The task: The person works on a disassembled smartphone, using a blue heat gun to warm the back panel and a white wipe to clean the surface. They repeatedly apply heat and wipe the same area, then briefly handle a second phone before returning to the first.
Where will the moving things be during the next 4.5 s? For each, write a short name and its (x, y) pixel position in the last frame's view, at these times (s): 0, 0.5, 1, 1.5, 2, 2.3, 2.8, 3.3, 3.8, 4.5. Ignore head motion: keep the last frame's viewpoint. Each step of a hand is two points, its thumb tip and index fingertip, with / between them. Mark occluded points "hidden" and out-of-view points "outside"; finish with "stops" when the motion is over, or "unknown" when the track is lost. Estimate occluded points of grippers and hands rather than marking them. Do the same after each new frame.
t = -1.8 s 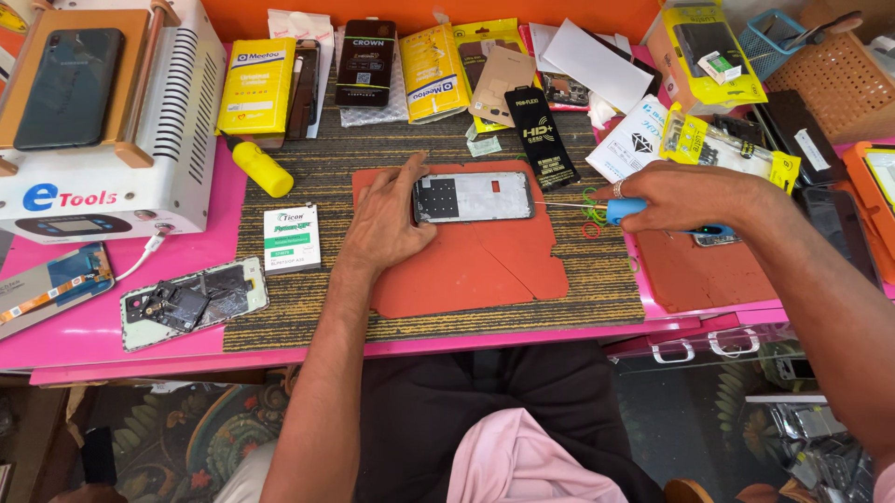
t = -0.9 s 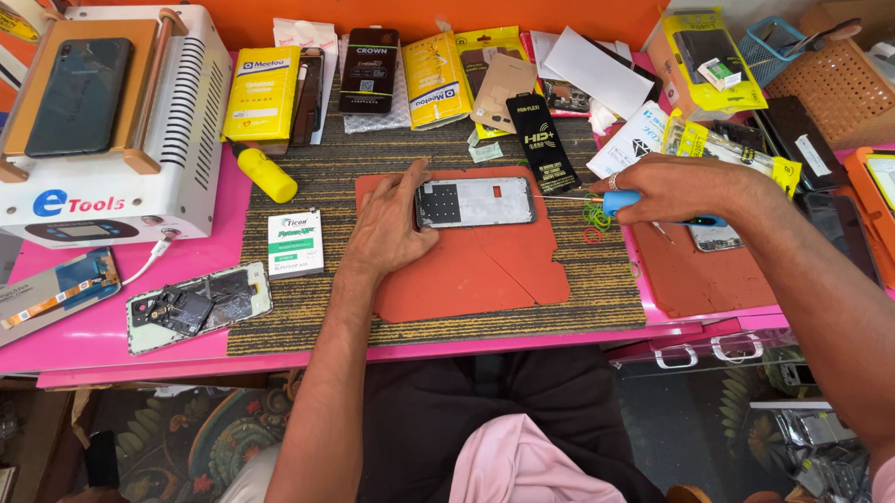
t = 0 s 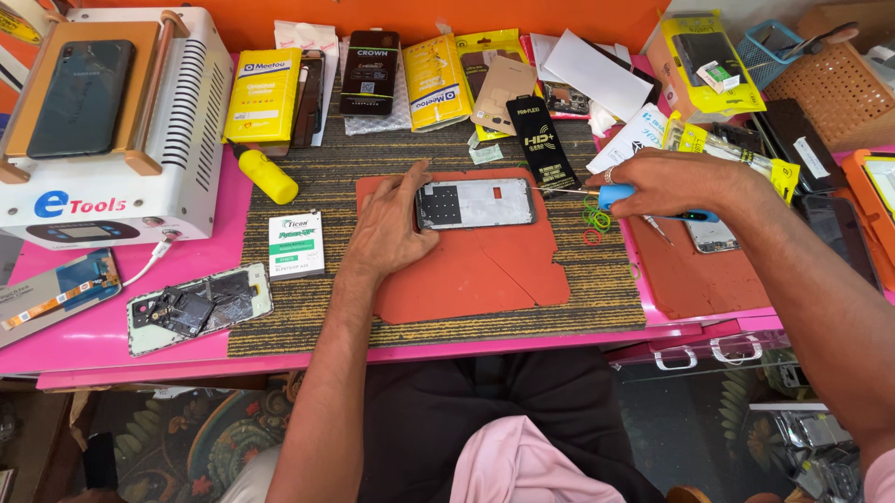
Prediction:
blue electric glue remover tool: (657, 205) (654, 202) (651, 207) (647, 206) (612, 221) (617, 226) (619, 237) stops
white wipe: (603, 119) (603, 119) (603, 119) (603, 119) (603, 119) (603, 119) (603, 119) (607, 166) (475, 199) (468, 213)
left hand: (424, 237)/(419, 160) (424, 238)/(419, 160) (424, 236)/(417, 159) (424, 236)/(417, 160) (430, 234)/(413, 154) (436, 236)/(416, 156) (446, 225)/(426, 164) (437, 217)/(415, 172) (460, 205)/(453, 181) (445, 216)/(444, 193)
right hand: (616, 212)/(589, 185) (615, 207)/(584, 177) (612, 211)/(586, 179) (610, 209)/(589, 182) (577, 209)/(574, 172) (586, 205)/(604, 168) (595, 159)/(599, 146) (601, 136)/(599, 130) (499, 181)/(491, 186) (480, 218)/(485, 181)

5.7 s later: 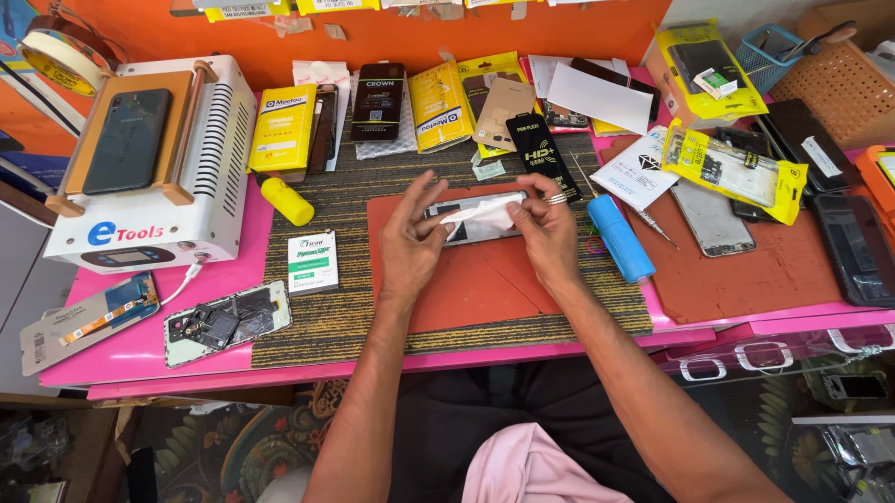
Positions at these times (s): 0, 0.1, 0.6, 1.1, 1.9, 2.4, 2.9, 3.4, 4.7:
white wipe: (484, 214) (483, 219) (471, 224) (482, 213) (489, 229) (483, 235) (487, 229) (482, 234) (495, 193)
left hand: (451, 222)/(429, 171) (452, 222)/(434, 172) (446, 223)/(434, 173) (446, 219)/(436, 187) (463, 234)/(463, 231) (473, 235)/(463, 244) (470, 233)/(460, 207) (475, 240)/(476, 214) (300, 182)/(262, 175)
right hand: (509, 207)/(519, 180) (510, 209)/(527, 174) (505, 228)/(497, 198) (505, 212)/(507, 208) (504, 216)/(500, 207) (486, 226)/(481, 215) (487, 229)/(489, 195) (483, 237)/(479, 227) (496, 189)/(495, 184)

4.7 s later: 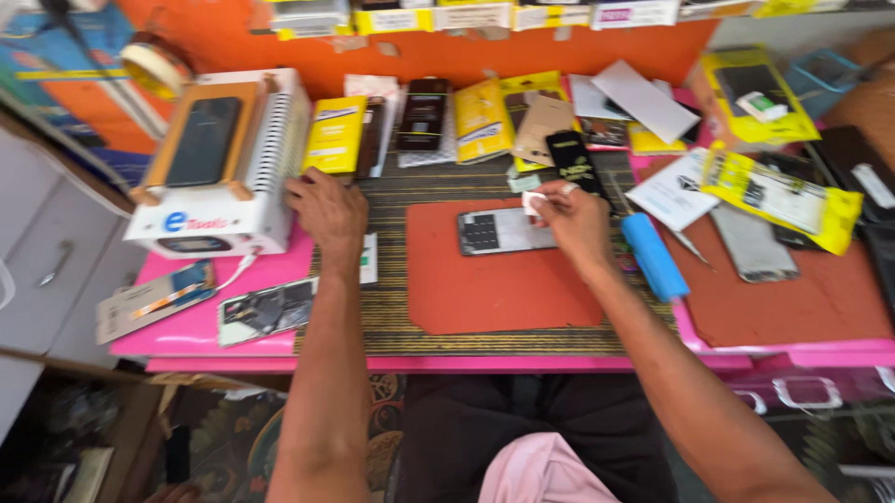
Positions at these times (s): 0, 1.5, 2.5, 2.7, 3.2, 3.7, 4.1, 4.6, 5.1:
white wipe: (533, 204) (519, 206) (515, 207) (515, 207) (536, 205) (510, 206) (456, 212) (454, 212) (494, 202)
yellow squeeze bottle: hidden (495, 205) (491, 202) (491, 203) (399, 182) (357, 191) stops
left hand: (346, 186)/(313, 178) (486, 221)/(492, 193) (477, 217)/(488, 190) (481, 220)/(487, 194) (412, 185)/(388, 165) (366, 205)/(325, 168) (499, 271)/(496, 256) (491, 274)/(493, 259) (487, 270)/(492, 260)
right hand: (534, 201)/(533, 196) (530, 205)/(525, 196) (526, 209)/(520, 198) (530, 208)/(523, 198) (544, 202)/(539, 195) (517, 201)/(507, 195) (457, 211)/(453, 206) (455, 219)/(456, 214) (501, 211)/(497, 203)

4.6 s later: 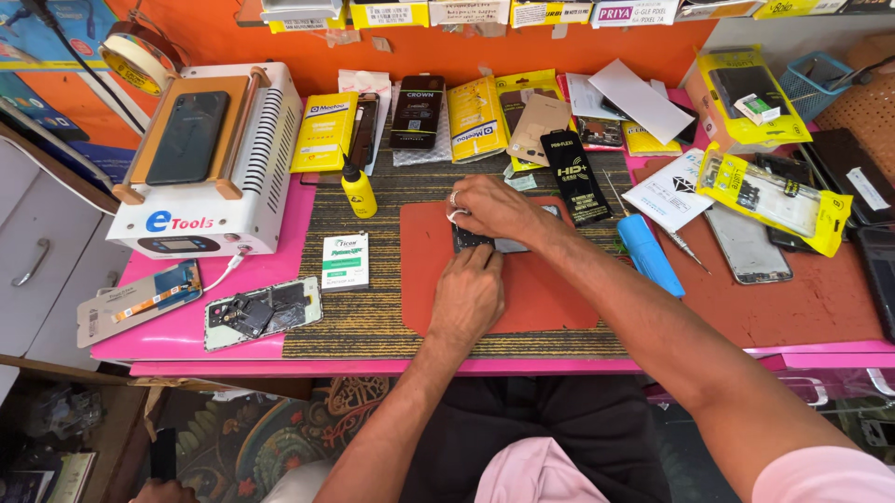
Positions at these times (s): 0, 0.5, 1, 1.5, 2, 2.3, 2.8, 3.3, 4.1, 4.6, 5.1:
white wipe: (456, 214) (495, 204) (553, 203) (561, 220) (569, 234) (566, 222) (563, 243) (481, 248) (474, 229) (455, 251) (464, 244)
left hand: (492, 276)/(494, 261) (489, 273)/(494, 262) (505, 260)/(483, 221) (503, 266)/(482, 225) (501, 264)/(484, 211) (462, 216)/(463, 206) stops
right hand: (457, 220)/(458, 216) (502, 213)/(498, 206) (559, 207)/(553, 203) (567, 223)/(563, 219) (579, 234)/(572, 225) (578, 227)/(573, 220) (568, 253)/(564, 251) (490, 257)/(492, 261) (477, 230)/(477, 227) (465, 252)/(465, 255) (471, 241)/(468, 237)

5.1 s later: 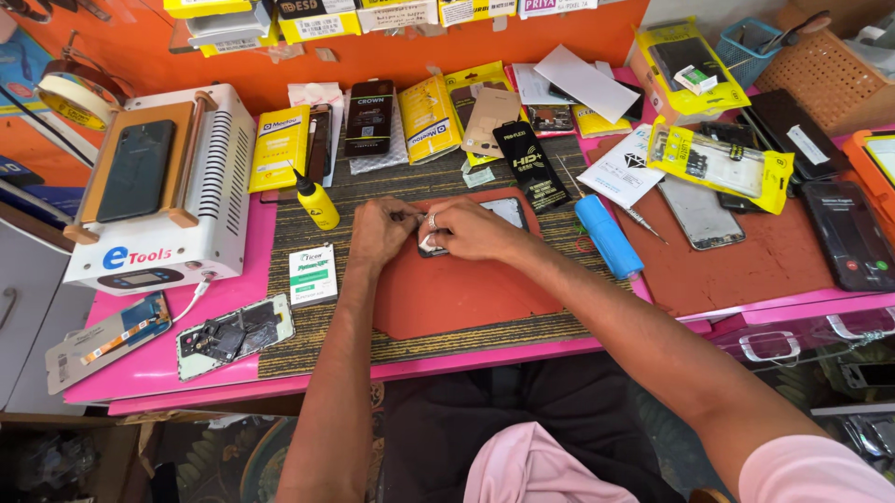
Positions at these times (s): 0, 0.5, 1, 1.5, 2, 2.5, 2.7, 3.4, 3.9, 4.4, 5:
white wipe: (429, 242) (509, 213) (520, 215) (550, 220) stops
left hand: (415, 218)/(416, 211) (442, 257)/(437, 210) (442, 258)/(438, 211) (444, 260)/(439, 210) (452, 255)/(444, 208) (450, 255)/(444, 209) (438, 238)/(437, 209) (427, 232)/(427, 204) (454, 268)/(442, 193) (470, 257)/(453, 183) (475, 251)/(457, 187)
right hand: (429, 238)/(426, 234) (512, 207)/(507, 204) (524, 209)/(521, 206) (559, 223)/(550, 212) (533, 244)/(527, 228) (512, 246)/(509, 234) (510, 247)/(505, 234) (550, 244)/(547, 229) (818, 275)/(872, 258) (826, 296)/outside (836, 291)/outside

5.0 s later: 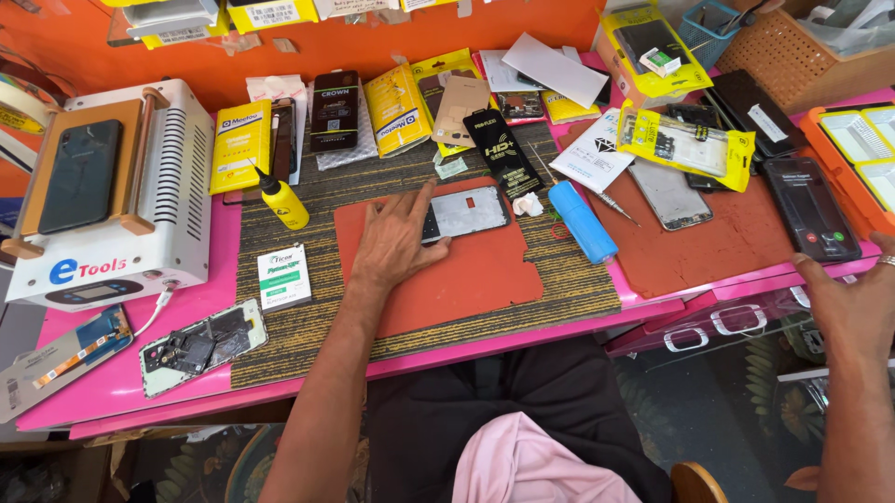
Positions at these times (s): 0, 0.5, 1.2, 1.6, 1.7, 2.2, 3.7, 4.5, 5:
left hand: (447, 244)/(426, 179) (447, 246)/(431, 178) (455, 244)/(439, 169) (453, 233)/(430, 164) (453, 233)/(430, 165) (451, 228)/(429, 163) (414, 212)/(402, 166) (405, 221)/(399, 171) (412, 229)/(392, 166)
right hand: (796, 266)/(867, 248) (800, 271)/(874, 254) (809, 272)/(869, 256) (792, 255)/(854, 236) (790, 255)/(852, 235) (790, 246)/(882, 213) unknown

